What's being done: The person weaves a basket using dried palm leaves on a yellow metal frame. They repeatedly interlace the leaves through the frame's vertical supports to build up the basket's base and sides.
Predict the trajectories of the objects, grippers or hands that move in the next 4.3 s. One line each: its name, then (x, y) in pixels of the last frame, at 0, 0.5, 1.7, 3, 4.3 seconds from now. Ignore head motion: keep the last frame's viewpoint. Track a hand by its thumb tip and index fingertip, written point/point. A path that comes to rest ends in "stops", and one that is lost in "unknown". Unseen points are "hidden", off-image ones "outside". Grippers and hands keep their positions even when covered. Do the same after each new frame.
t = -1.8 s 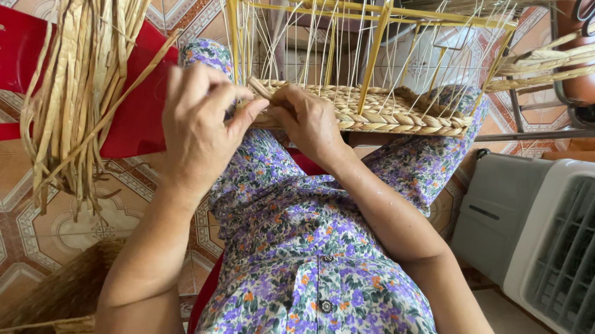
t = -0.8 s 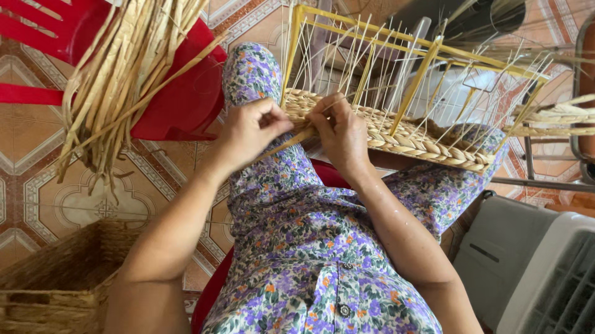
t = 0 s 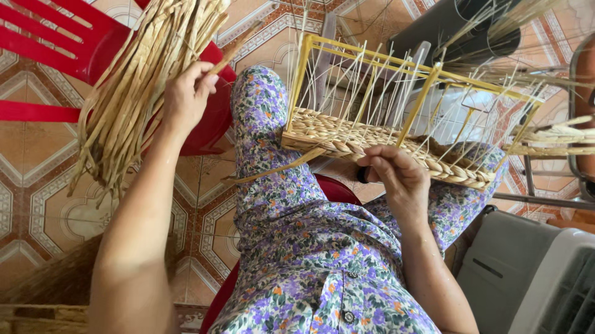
dried palm leaf strip: (163, 109) (221, 170) (220, 133) (258, 61) (230, 130)
left hand: (214, 76)/(212, 71) (321, 185)/(327, 158) (316, 143)/(315, 129) (300, 124)/(299, 133) (292, 140)/(296, 129)
right hand: (375, 157)/(369, 148) (344, 171)/(355, 161) (329, 162)/(336, 158) (319, 129)/(320, 123) (328, 115)/(330, 117)

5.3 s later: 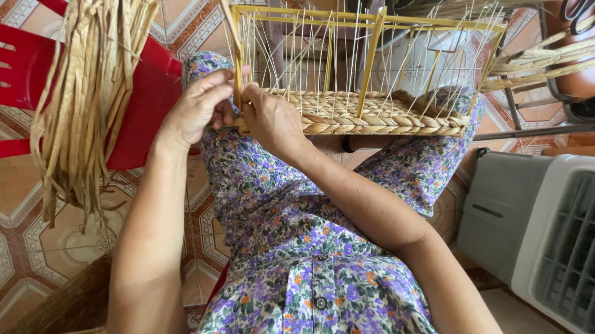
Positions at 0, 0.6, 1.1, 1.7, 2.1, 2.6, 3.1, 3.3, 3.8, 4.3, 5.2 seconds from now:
woven basket on yellow metal frame: (358, 83) (356, 83) (357, 80) (367, 79) (335, 54) (335, 91) (334, 83) (329, 84) (332, 82) (338, 87) (351, 93)
dried palm leaf strip: (232, 39) (172, 116) (139, 115) (140, 97) (274, 130) (317, 172) (329, 157) (324, 126) (331, 136) (361, 171) (320, 191)
left hand: (228, 93)/(242, 78) (118, 91)/(152, 94) (225, 118)/(217, 115) (208, 76)/(213, 72) (201, 44)/(205, 8) (274, 131)/(260, 92) (377, 212)/(383, 196) (409, 146)/(418, 133) (461, 131)/(460, 129) (353, 158)/(356, 148) (117, 94)/(110, 86)
right hand: (247, 98)/(249, 104) (250, 104)/(239, 80) (254, 111)/(240, 86) (252, 107)/(256, 93) (398, 145)/(410, 122) (438, 135)/(457, 104) (433, 136)/(444, 126) (440, 131)/(445, 128) (449, 133)/(451, 126) (417, 146)/(428, 147) (472, 145)/(467, 151)

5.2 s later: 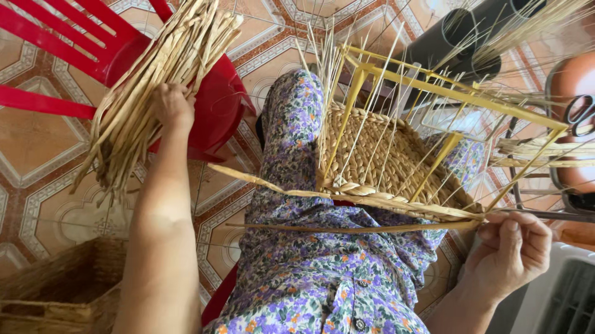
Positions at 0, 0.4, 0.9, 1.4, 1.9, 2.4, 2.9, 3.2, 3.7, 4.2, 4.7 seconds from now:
woven basket on yellow metal frame: (404, 148) (407, 143) (409, 139) (405, 139) (405, 139) (411, 141) (396, 131) (391, 130) (392, 134) stops
dried palm leaf strip: (353, 229) (355, 225) (352, 220) (352, 221) (352, 221) (427, 210) (342, 195) (321, 193) (308, 196) (336, 203) (364, 209)
dried palm leaf strip: (167, 109) (190, 103) (144, 44) (317, 181) (331, 159) (375, 196) (375, 199) (360, 191) (359, 194) (343, 190) (462, 155)
left hand: (189, 99)/(185, 91) (197, 107)/(189, 98) (142, 48)/(146, 46) (282, 187)/(303, 170) (345, 177)/(357, 156) (458, 234)/(472, 217) (491, 213)/(494, 204) (477, 211)/(478, 199) (456, 235)/(465, 215) (437, 201)/(425, 209) (493, 201)/(485, 191)
right hand: (516, 220)/(512, 224) (516, 221)/(512, 222) (523, 221)/(522, 221) (498, 264)/(500, 204) (489, 247)/(486, 231) (512, 223)/(521, 209) (501, 219)/(513, 222) (483, 230)/(499, 233) (495, 192)/(499, 191) (473, 216)/(487, 199) (487, 205)/(491, 195)

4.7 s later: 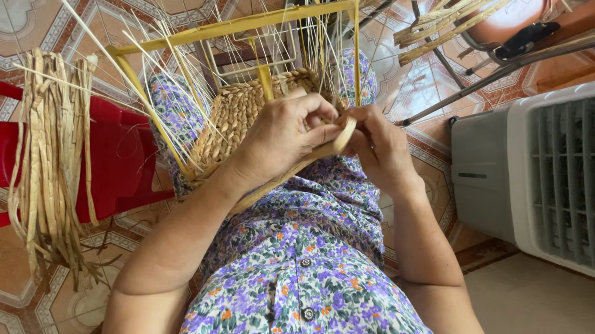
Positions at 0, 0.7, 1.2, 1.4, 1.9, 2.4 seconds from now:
dried palm leaf strip: (274, 184) (277, 208) hidden hidden hidden hidden
dried palm leaf strip: (297, 95) (173, 179) (203, 185) (173, 187) (196, 174) (167, 201)
left hand: (340, 125)/(338, 116) (289, 173)/(289, 127) (298, 160)/(311, 138) (291, 141)/(302, 139) (331, 118)/(332, 111) (282, 151)/(275, 129)
right hand: (351, 127)/(348, 117) (344, 123)/(343, 122) (345, 139)/(341, 122) (318, 147)/(317, 135) (340, 126)/(338, 124) (325, 139)/(316, 130)

